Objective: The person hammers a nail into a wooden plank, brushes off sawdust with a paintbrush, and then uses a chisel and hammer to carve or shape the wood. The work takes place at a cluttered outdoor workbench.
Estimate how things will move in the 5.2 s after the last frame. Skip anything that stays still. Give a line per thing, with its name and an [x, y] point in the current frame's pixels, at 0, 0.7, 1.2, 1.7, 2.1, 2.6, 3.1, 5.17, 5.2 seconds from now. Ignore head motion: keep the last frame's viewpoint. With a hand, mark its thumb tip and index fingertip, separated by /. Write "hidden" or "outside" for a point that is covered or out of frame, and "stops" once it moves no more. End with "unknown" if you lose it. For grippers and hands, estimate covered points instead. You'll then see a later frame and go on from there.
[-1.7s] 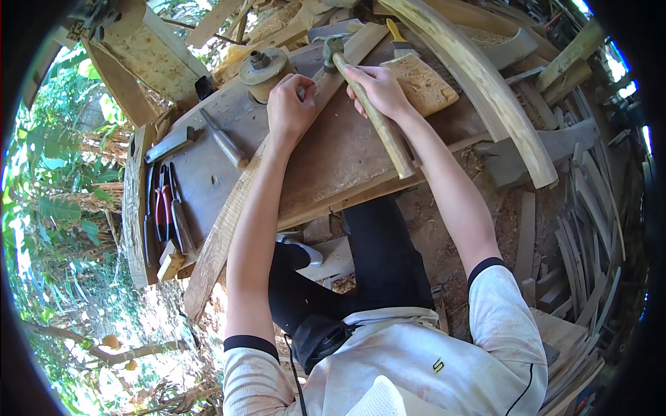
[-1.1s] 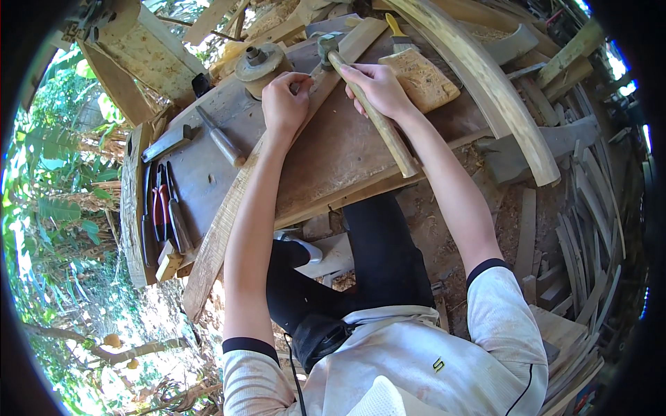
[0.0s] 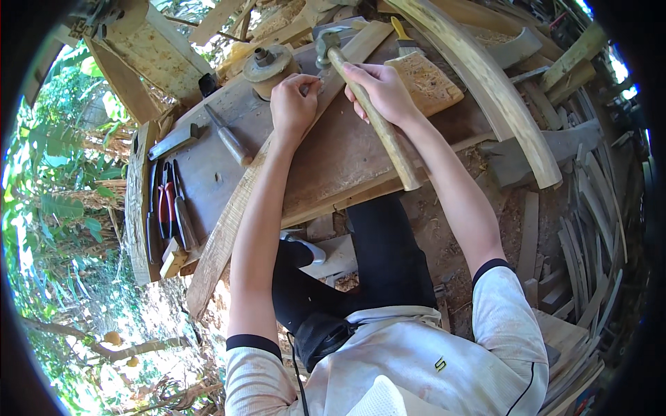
claw hammer with wooden handle: [368, 106] [369, 111] [366, 112] [372, 111] [371, 114] [372, 96] [370, 100] [377, 141] [377, 141]
long flat wooden plank: [253, 179] [253, 179] [253, 179] [253, 179] [253, 179] [253, 179] [253, 179] [254, 192] [248, 195]
yellow-handled paintbrush: [404, 38] [404, 38] [404, 38] [404, 38] [404, 38] [404, 38] [404, 38] [402, 33] [390, 35]
left hand: [320, 82]/[317, 78] [317, 80]/[315, 75] [319, 82]/[316, 77] [321, 81]/[317, 76] [321, 81]/[318, 75] [325, 84]/[325, 81] [310, 70]/[305, 72] [199, 297]/[182, 304] [198, 300]/[180, 307]
right hand: [346, 66]/[338, 79] [344, 75]/[339, 89] [342, 75]/[338, 90] [351, 71]/[347, 93] [340, 73]/[339, 93] [360, 60]/[356, 78] [353, 66]/[351, 83] [402, 45]/[419, 39] [399, 45]/[417, 38]

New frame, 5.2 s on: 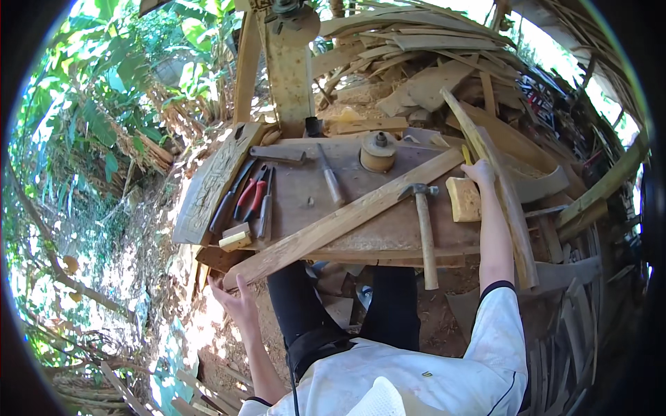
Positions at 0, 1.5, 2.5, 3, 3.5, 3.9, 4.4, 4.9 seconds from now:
claw hammer with wooden handle: [426, 229] [372, 194] [293, 169] [288, 181] stops
long flat wooden plank: [337, 223] [357, 214] [357, 214] [353, 224] [349, 230] stops
yellow-handled paintbrush: [468, 158] [475, 222] [472, 221] [463, 214] [301, 283] [277, 310] [317, 268] [356, 255]
left hand: [242, 276]/[218, 272] [365, 220]/[357, 212] [282, 192]/[271, 182] [316, 269]/[310, 240] [224, 293]/[229, 287] [222, 298]/[238, 289] [245, 290]/[241, 284] [247, 287]/[228, 277]
right hand: [470, 167]/[484, 165] [482, 213]/[473, 210] [475, 210]/[469, 211] [481, 215]/[473, 210] [307, 295]/[302, 284] [293, 316]/[282, 304] [316, 291]/[310, 274] [365, 270]/[361, 252]

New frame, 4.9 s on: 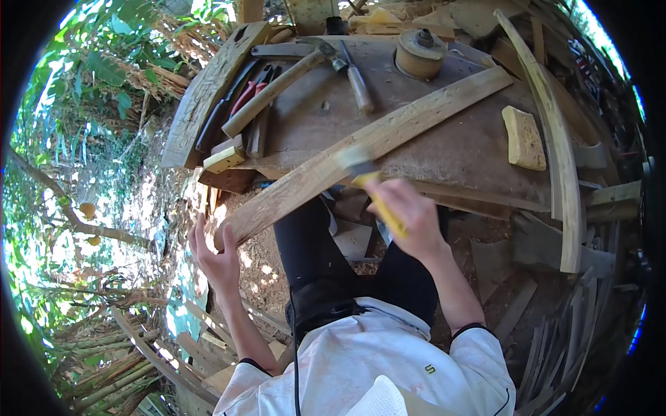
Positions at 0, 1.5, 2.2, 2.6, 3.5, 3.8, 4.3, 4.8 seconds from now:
long flat wooden plank: [356, 149] [353, 147] [354, 147] [354, 147] [359, 143] [354, 145] [361, 142] [356, 135]
yellow-handled paintbrush: [369, 185] [424, 140] [417, 135] [451, 102] [497, 74] [484, 89] [512, 83] [510, 70]
left hand: [229, 226]/[208, 215] [335, 184]/[336, 151] unknown
right hand: [380, 205]/[375, 180] [415, 159]/[413, 136] [426, 141]/[423, 124] [459, 102]/[455, 101] [492, 62]/[495, 79] [486, 79]/[485, 94] [505, 74]/[505, 88] [520, 61]/[522, 76]

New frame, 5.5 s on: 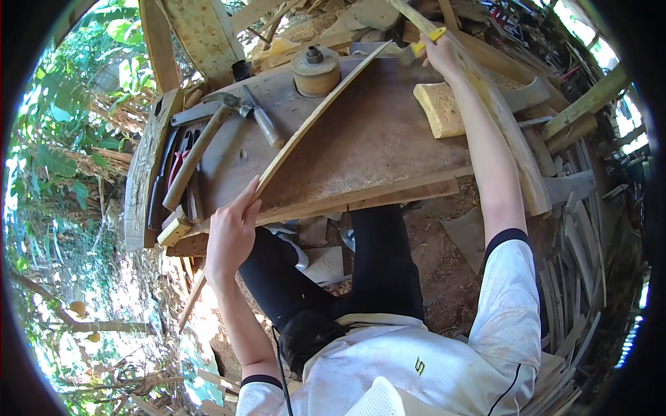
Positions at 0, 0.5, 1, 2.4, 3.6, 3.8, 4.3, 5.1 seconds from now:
long flat wooden plank: [275, 166] [274, 169] [279, 167] [295, 183] [276, 209] [275, 215] [270, 216] [287, 204]
yellow-handled paintbrush: [420, 47] [435, 49] [441, 49] [372, 90] [342, 128] [365, 99] [339, 117] [279, 262]
left hand: [260, 201]/[259, 176] [259, 203]/[258, 179] [263, 198]/[263, 172] [287, 237]/[264, 186] [230, 329]/[206, 301] [230, 329]/[207, 301] [238, 317]/[213, 289] [265, 292]/[233, 268]
right hand: [424, 37]/[427, 46] [436, 38]/[439, 50] [440, 38]/[437, 46] [358, 102]/[358, 99] [354, 112]/[350, 122] [356, 107]/[357, 106] [350, 116]/[346, 109] [292, 262]/[276, 249]

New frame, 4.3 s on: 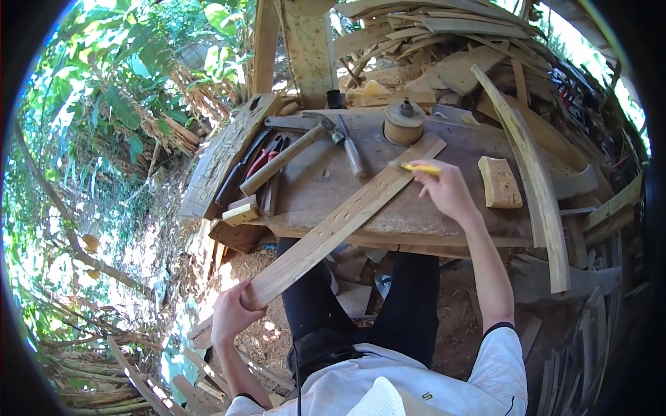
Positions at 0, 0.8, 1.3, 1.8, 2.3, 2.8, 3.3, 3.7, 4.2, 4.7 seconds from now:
long flat wooden plank: [328, 234] [348, 228] [344, 230] [341, 229] [346, 222] [344, 223] [346, 224] [340, 225] [331, 229] [325, 233]
yellow-handled paintbrush: [413, 167] [333, 270] [310, 270] [281, 286] [286, 273] [283, 287] [377, 218] [390, 203] [379, 212] [418, 176]
left hand: [265, 311]/[251, 278] [302, 297]/[280, 266] [278, 315]/[258, 284] [257, 322]/[239, 295] [263, 310]/[230, 280] [262, 312]/[229, 279] [267, 305]/[252, 275] [259, 308]/[250, 278] [257, 298]/[251, 267] [255, 299]/[248, 269]
right hand: [422, 169]/[420, 162] [343, 274]/[335, 258] [313, 290]/[303, 275] [290, 310]/[274, 298] [290, 299]/[275, 288] [292, 289]/[279, 280] [383, 220]/[378, 213] [385, 219]/[385, 206] [382, 217]/[377, 211] [421, 175]/[418, 172]

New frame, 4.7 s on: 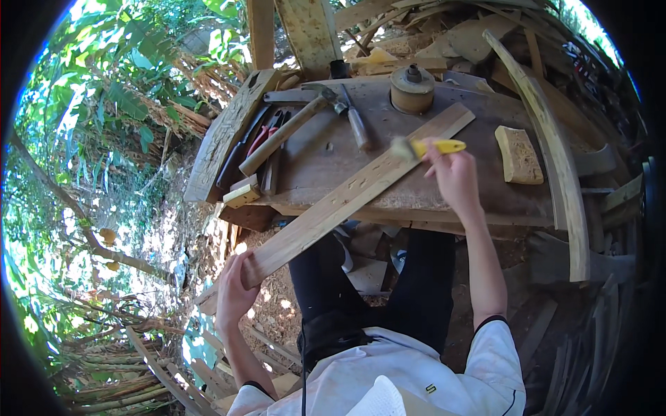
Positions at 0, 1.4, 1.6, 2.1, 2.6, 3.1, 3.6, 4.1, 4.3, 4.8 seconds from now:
long flat wooden plank: [329, 212] [327, 214] [339, 207] [334, 213] [330, 216] [338, 217] [348, 214] [354, 210] [350, 212] [350, 201]
yellow-handled paintbrush: [425, 148] [355, 212] [297, 279] [448, 147] [382, 198] [474, 158] [479, 168] [479, 172] [480, 173] [475, 169]
left hand: [261, 285]/[251, 254] [253, 293]/[242, 262] [275, 286]/[263, 252] [266, 293]/[255, 259] [268, 295]/[256, 260] [284, 279]/[271, 246] [290, 272]/[280, 236] [293, 267]/[284, 229] [295, 266]/[285, 229] [310, 252]/[297, 215]
right hand: [427, 146]/[424, 143] [360, 228]/[352, 210] [315, 287]/[302, 273] [440, 155]/[440, 146] [390, 207]/[382, 196] [476, 161]/[476, 154] [483, 169]/[482, 163] [483, 170]/[482, 167] [483, 171]/[482, 168] [477, 168]/[479, 164]

